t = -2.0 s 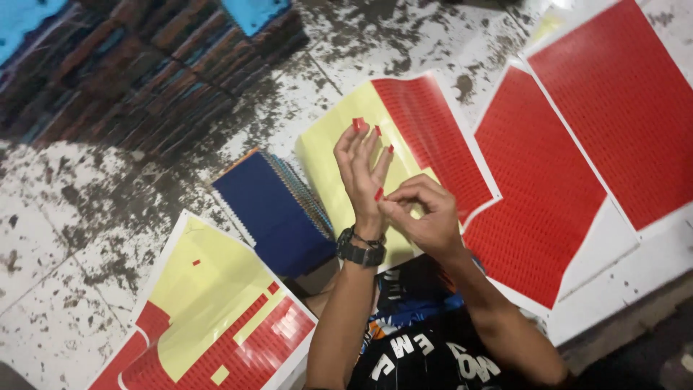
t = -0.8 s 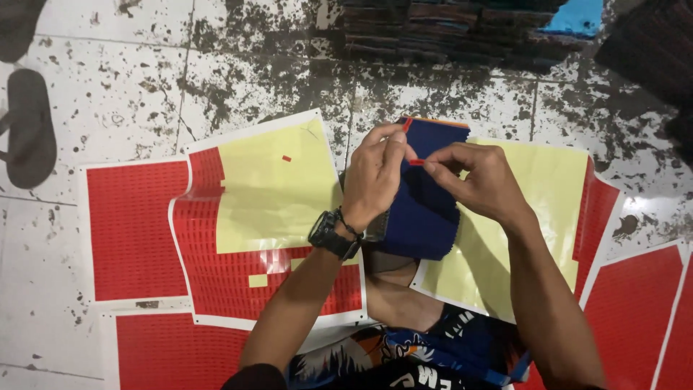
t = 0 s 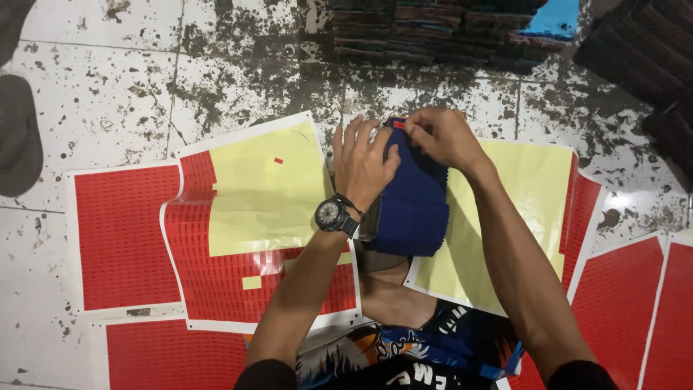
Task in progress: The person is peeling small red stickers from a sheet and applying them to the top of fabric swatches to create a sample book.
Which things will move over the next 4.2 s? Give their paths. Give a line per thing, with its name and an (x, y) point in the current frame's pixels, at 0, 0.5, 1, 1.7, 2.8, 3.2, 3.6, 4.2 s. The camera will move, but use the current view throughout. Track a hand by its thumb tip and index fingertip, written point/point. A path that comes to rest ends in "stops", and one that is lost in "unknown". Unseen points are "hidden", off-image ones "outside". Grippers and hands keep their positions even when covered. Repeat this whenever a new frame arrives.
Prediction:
small red sticker: hidden hidden hidden hidden hidden hidden (385, 133) (401, 129)
left hand: (393, 144)/(391, 129) (389, 146)/(394, 126) (380, 140)/(379, 109) (378, 152)/(393, 115) (388, 146)/(391, 133) (391, 145)/(396, 129) (369, 138)/(371, 106) (392, 137)/(391, 127)
right hand: (410, 132)/(407, 131) (412, 128)/(410, 118) (413, 128)/(412, 120) (409, 145)/(407, 134) (402, 131)/(401, 134) (415, 131)/(415, 125) (414, 159)/(416, 153) (413, 138)/(410, 137)

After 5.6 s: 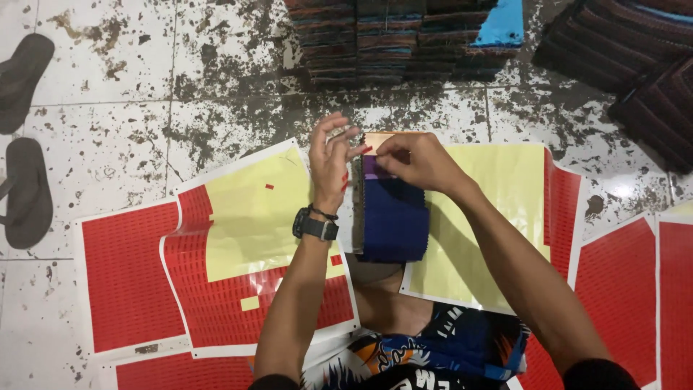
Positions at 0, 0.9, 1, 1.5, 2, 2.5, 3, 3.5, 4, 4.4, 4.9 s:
small red sticker: (345, 177) hidden hidden hidden hidden hidden (363, 180) (371, 178) (379, 143) (373, 144) (371, 142)
small red sticker: (343, 188) hidden hidden hidden hidden hidden (360, 190) (351, 184) (342, 179) hidden hidden
left hand: (345, 141)/(347, 118) (355, 143)/(358, 125) (355, 143)/(357, 124) (370, 155)/(367, 147) (369, 158)/(371, 145) (356, 155)/(359, 142) (374, 132)/(373, 113) (385, 131)/(375, 114) (337, 131)/(345, 122) (355, 156)/(365, 146) (354, 156)/(368, 146)
right hand: (384, 168)/(382, 160) (383, 150)/(383, 148) (382, 152)/(380, 147) (386, 144)/(385, 144) (381, 142)/(386, 142) (386, 142)/(391, 142) (380, 185)/(373, 173) (381, 182)/(379, 179) (390, 153)/(387, 151) (383, 150)/(381, 151) (386, 147)/(387, 131)

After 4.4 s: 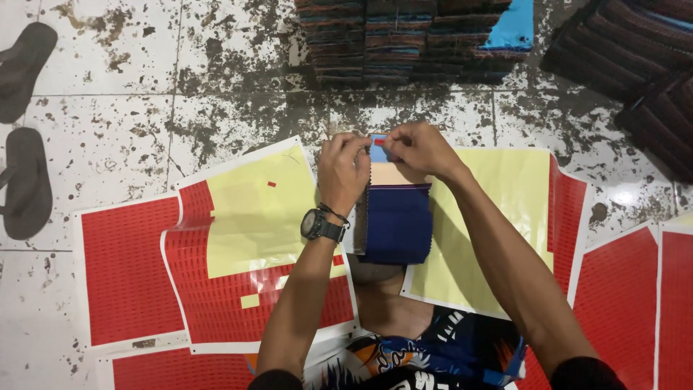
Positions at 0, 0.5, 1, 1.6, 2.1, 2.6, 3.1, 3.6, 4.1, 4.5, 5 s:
small red sticker: hidden hidden hidden (374, 168) (383, 139) (376, 139) (381, 142) hidden hidden hidden hidden
left hand: (361, 154)/(371, 144) (360, 153)/(374, 143) (356, 134)/(366, 121) (372, 118)/(377, 109) (372, 150)/(372, 143) (369, 154)/(373, 144) (359, 152)/(365, 141) (367, 154)/(378, 153) (361, 143)/(371, 145) (365, 159)/(373, 148) (360, 159)/(369, 147)
right hand: (389, 149)/(386, 149) (392, 146)/(393, 129) (403, 150)/(404, 150) (383, 174)/(380, 169) (396, 148)/(391, 146) (386, 145)/(385, 144) (402, 146)/(402, 142) (408, 201)/(398, 169) (400, 172)/(394, 141) (411, 242)/(408, 224) (387, 276)/(388, 247)

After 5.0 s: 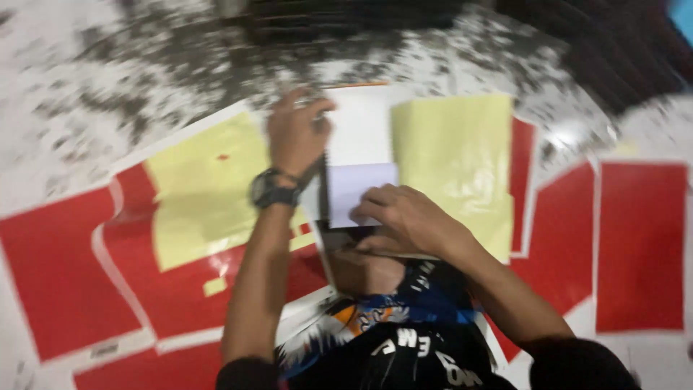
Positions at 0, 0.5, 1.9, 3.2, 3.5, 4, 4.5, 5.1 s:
fabric swatch book: (361, 160) (371, 144) stops
mostly peeled yellow and red sticker sheet: (460, 179) (460, 179) (483, 170) (479, 178) (480, 181) (484, 179) stops
left hand: (325, 126)/(333, 111) (503, 201)/(520, 188) (531, 206)/(544, 193) (510, 211)/(526, 165) (506, 211)/(525, 169) (502, 212)/(523, 172) stops
right hand: (367, 244)/(364, 215) (539, 208)/(544, 194) (510, 202)/(517, 195) (511, 198)/(520, 194) (508, 197)/(514, 195) (509, 197)/(519, 196) stops

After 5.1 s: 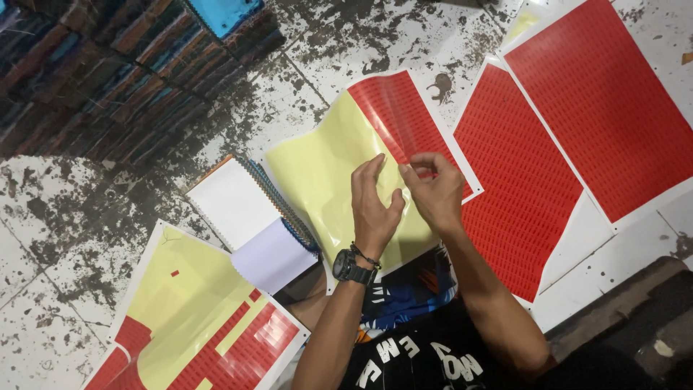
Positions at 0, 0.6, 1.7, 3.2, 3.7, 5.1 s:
mostly peeled yellow and red sticker sheet: (368, 175) (369, 176) (369, 176) (381, 177) (381, 178) (322, 216)
left hand: (399, 194)/(383, 156) (401, 180)/(373, 144) (387, 173)/(350, 146) (375, 161)/(341, 130) (390, 181)/(359, 136) (161, 258)/(194, 238)
right hand: (403, 171)/(413, 161) (404, 178)/(406, 171) (399, 171)/(405, 160) (401, 152)/(409, 149) (399, 153)/(405, 149) (211, 229)/(209, 228)

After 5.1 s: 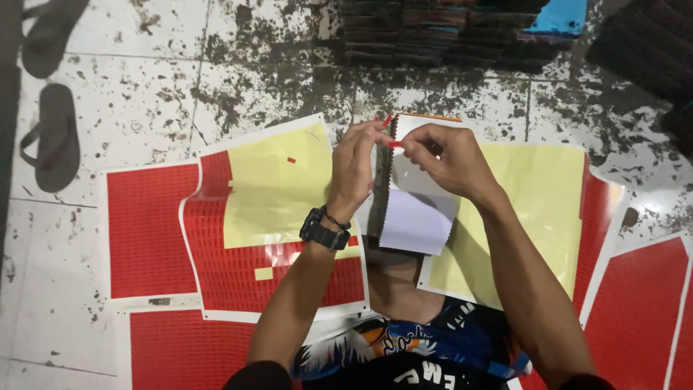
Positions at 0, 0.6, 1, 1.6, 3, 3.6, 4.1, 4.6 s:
small red sticker: (395, 144) (403, 125) (400, 122) (408, 126) hidden hidden hidden hidden
small red sticker: (388, 120) hidden hidden hidden (392, 127) (409, 135) (410, 131) (410, 127)
left hand: (370, 130)/(396, 140) (396, 146)/(396, 136) (393, 144)/(398, 127) (390, 143)/(390, 111) (380, 147)/(385, 116) (387, 150)/(391, 116) (383, 139)/(399, 130) (387, 138)/(401, 129)
right hand: (412, 146)/(408, 144) (416, 128)/(414, 131) (413, 127)/(412, 127) (428, 124)/(425, 125) (421, 145)/(423, 145) (417, 142)/(414, 141) (413, 132)/(410, 131) (425, 131)/(423, 122)

